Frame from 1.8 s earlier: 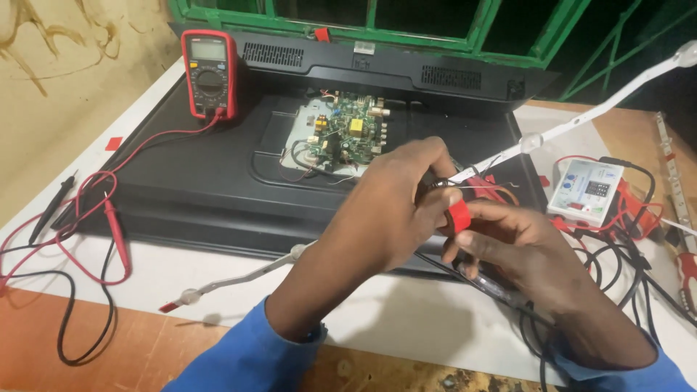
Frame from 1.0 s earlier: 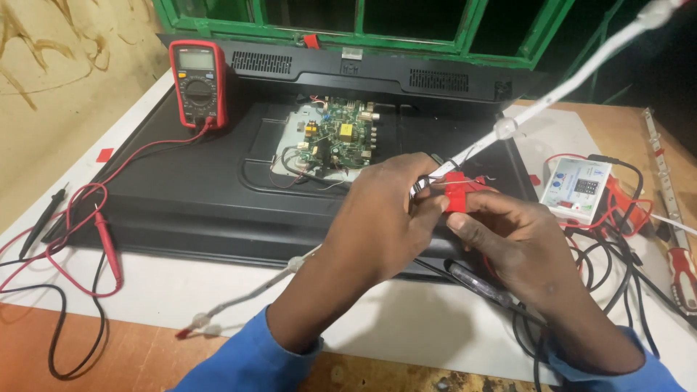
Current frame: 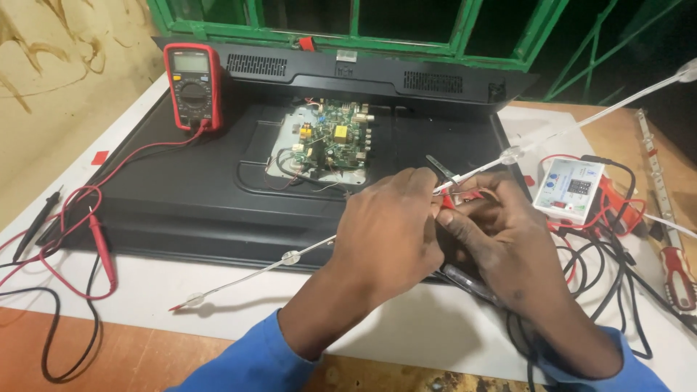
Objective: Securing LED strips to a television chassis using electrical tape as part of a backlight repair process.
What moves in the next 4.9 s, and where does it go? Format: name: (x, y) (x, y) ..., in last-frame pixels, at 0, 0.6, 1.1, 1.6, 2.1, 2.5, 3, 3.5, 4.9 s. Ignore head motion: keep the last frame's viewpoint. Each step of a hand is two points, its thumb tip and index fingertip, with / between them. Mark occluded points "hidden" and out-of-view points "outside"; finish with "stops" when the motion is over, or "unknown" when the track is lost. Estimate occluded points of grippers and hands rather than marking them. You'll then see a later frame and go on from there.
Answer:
white LED backlight strip: (439, 188) (439, 182) (441, 177) (436, 190) (459, 193) (462, 193) (444, 192) (448, 214) (430, 210)
red electrical tape roll: (448, 206) (454, 211) (454, 217) (451, 220) (455, 236) (456, 229) (452, 203) (447, 175) (473, 185)
left hand: (418, 227)/(419, 212) (438, 199)/(430, 201) (432, 189)/(429, 202) (419, 203)/(449, 176) (425, 229)/(465, 184) (433, 217)/(456, 206) (438, 194)/(456, 184) (442, 215)/(455, 211) (439, 212)/(451, 199)
right hand: (445, 215)/(460, 197) (448, 204)/(445, 190) (452, 208)/(447, 202) (453, 204)/(446, 206) (454, 204)/(446, 214) (456, 197)/(468, 203) (451, 212)/(474, 197) (455, 215)/(486, 163) (516, 183)/(473, 158)

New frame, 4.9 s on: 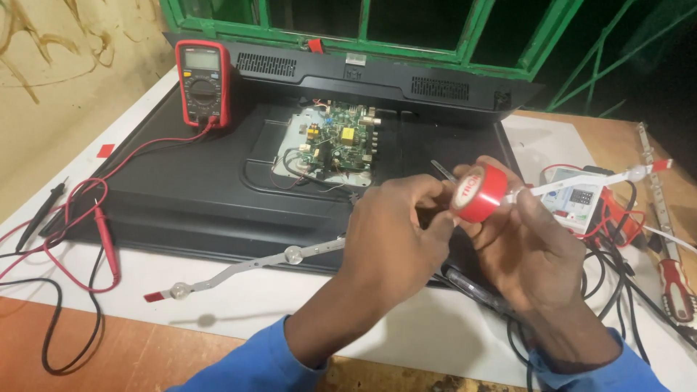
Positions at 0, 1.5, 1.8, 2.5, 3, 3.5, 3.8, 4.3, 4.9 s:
white LED backlight strip: (436, 216) (417, 182) (433, 181) (403, 189) (390, 187) (390, 197) (390, 199) (392, 197) (398, 177)
red electrical tape roll: (479, 193) (452, 221) (445, 214) (409, 222) (403, 212) (400, 217) (400, 219) (401, 221) (382, 259)
red-handled scissors: (451, 179) (451, 179) (451, 179) (466, 194) (477, 183) (463, 220) (457, 216) (460, 217) (459, 191)
left hand: (445, 218)/(457, 206) (432, 185)/(441, 177) (425, 178)/(429, 186) (418, 196)/(413, 190) (404, 204)/(400, 183) (404, 214)/(404, 189) (401, 217)/(400, 189) (402, 217)/(402, 200) (391, 183)/(381, 190)
right hand: (522, 192)/(480, 166) (451, 220)/(445, 229) (449, 217)/(440, 227) (476, 211)/(488, 192) (494, 208)/(489, 176) (489, 255)/(465, 212) (485, 243)/(462, 206) (486, 240)/(463, 209) (479, 214)/(470, 208)

